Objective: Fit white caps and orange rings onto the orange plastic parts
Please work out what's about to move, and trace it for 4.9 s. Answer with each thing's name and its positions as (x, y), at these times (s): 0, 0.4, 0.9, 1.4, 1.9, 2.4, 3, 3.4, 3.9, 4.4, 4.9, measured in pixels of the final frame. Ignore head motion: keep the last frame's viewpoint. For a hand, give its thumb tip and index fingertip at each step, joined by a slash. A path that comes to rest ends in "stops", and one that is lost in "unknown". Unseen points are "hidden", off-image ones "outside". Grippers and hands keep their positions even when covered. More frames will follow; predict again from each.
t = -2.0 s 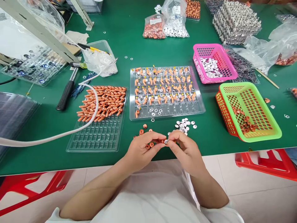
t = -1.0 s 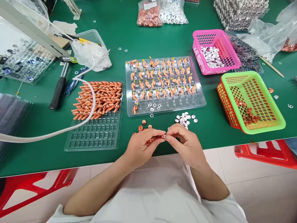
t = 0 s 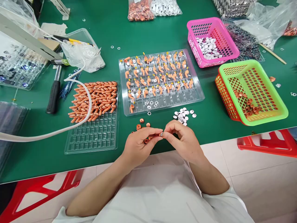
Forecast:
small orange plastic part: (161, 134) (161, 136) (159, 136) (163, 136) (165, 136) (164, 137) (167, 135) (166, 138) (169, 139) (164, 140) (162, 139)
left hand: (160, 136)/(162, 133) (160, 138)/(163, 135) (159, 139)/(161, 135) (158, 136)/(160, 132) (158, 138)/(162, 137) (156, 138)/(162, 137) (164, 137)/(166, 136) (162, 138)/(165, 140) (165, 141)/(171, 138) (162, 141)/(166, 139) (162, 141)/(164, 140)
right hand: (165, 132)/(165, 136) (163, 135)/(165, 138) (163, 134)/(164, 138) (163, 140)/(162, 135) (165, 140)/(161, 134) (164, 140)/(159, 135) (168, 139)/(163, 132) (167, 142)/(160, 135) (170, 140)/(170, 140) (168, 139)/(166, 141) (165, 139)/(163, 142)

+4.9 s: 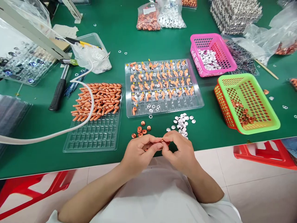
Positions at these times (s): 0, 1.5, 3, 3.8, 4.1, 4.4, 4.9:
small orange plastic part: (162, 142) (166, 142) (171, 139) (170, 137) (169, 137) (169, 139) (168, 140)
left hand: (162, 144)/(164, 143) (166, 145)/(167, 138) (168, 140)/(173, 137) (170, 136)/(171, 132) (169, 137)/(171, 134) (170, 140)/(172, 135) (168, 137)/(171, 136)
right hand: (165, 143)/(164, 145) (174, 143)/(168, 140) (176, 137)/(173, 135) (174, 139)/(172, 138) (173, 138)/(172, 139) (172, 138)/(173, 140) (172, 139)/(169, 139)

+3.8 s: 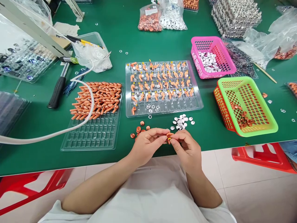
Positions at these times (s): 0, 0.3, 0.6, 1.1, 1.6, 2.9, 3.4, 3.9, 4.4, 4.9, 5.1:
left hand: (168, 137)/(170, 133) (167, 138)/(170, 134) (168, 141)/(171, 136) (167, 138)/(169, 137) (163, 140)/(167, 138) (162, 141)/(168, 138) (162, 138)/(166, 136) (166, 136)/(169, 134) (165, 137)/(170, 133) (165, 139)/(171, 136) (167, 140)/(170, 140)
right hand: (173, 140)/(171, 139) (172, 139)/(170, 140) (171, 139)/(171, 141) (171, 140)/(168, 140) (168, 141)/(169, 144) (168, 141)/(169, 144) (167, 144)/(167, 140) (170, 143)/(167, 141) (170, 141)/(170, 137) (171, 141)/(170, 137) (170, 143)/(171, 138)

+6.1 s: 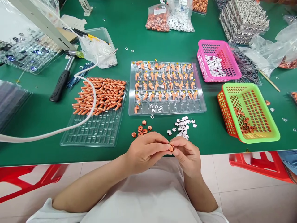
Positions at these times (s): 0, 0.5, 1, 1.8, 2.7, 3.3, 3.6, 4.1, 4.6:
small orange plastic part: (172, 148) (171, 148) (170, 147) (168, 147) (168, 147) (169, 147) (167, 150) (164, 147) (163, 143)
left hand: (169, 151)/(173, 150) (167, 150)/(172, 150) (168, 150)/(172, 149) (161, 146)/(171, 149) (160, 148)/(169, 147) (164, 147)/(168, 138) (170, 150)/(166, 150) (169, 151)/(165, 151) (170, 151)/(166, 148)
right hand: (174, 151)/(172, 146) (173, 151)/(172, 145) (172, 151)/(172, 145) (170, 150)/(169, 144) (169, 151)/(167, 144) (172, 150)/(169, 146) (171, 153)/(167, 147) (172, 153)/(166, 149) (171, 151)/(166, 145)

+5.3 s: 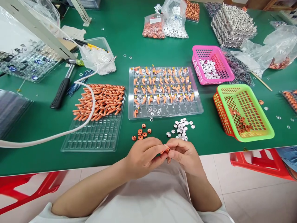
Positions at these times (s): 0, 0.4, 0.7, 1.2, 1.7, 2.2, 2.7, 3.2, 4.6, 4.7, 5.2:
left hand: (166, 153)/(172, 152) (164, 155)/(174, 153) (164, 156)/(176, 150) (168, 153)/(168, 151) (167, 151)/(165, 150) (165, 148)/(162, 147) (163, 148)/(161, 147) (163, 148)/(161, 147) (163, 147)/(159, 149) (164, 150)/(162, 143) (168, 157)/(168, 142)
right hand: (169, 154)/(166, 148) (170, 156)/(168, 150) (170, 154)/(168, 149) (169, 155)/(166, 149) (166, 154)/(165, 148) (163, 151)/(163, 146) (164, 152)/(162, 146) (164, 153)/(162, 147) (163, 153)/(160, 144) (165, 152)/(162, 143) (166, 155)/(163, 145)

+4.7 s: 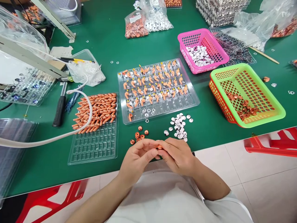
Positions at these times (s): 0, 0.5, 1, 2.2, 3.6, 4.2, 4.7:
small orange plastic part: (159, 147) (158, 149) (157, 150) (162, 144) (133, 138) (94, 133) (95, 130)
left hand: (158, 151)/(157, 144) (164, 157)/(162, 142) (163, 157)/(160, 144) (164, 157)/(161, 138) (129, 142)/(132, 138) (99, 131)/(102, 130) (99, 128)/(101, 129)
right hand: (161, 152)/(155, 144) (163, 155)/(156, 146) (162, 156)/(155, 145) (163, 146)/(158, 143) (161, 148)/(155, 142) (168, 142)/(164, 138) (167, 143)/(164, 141)

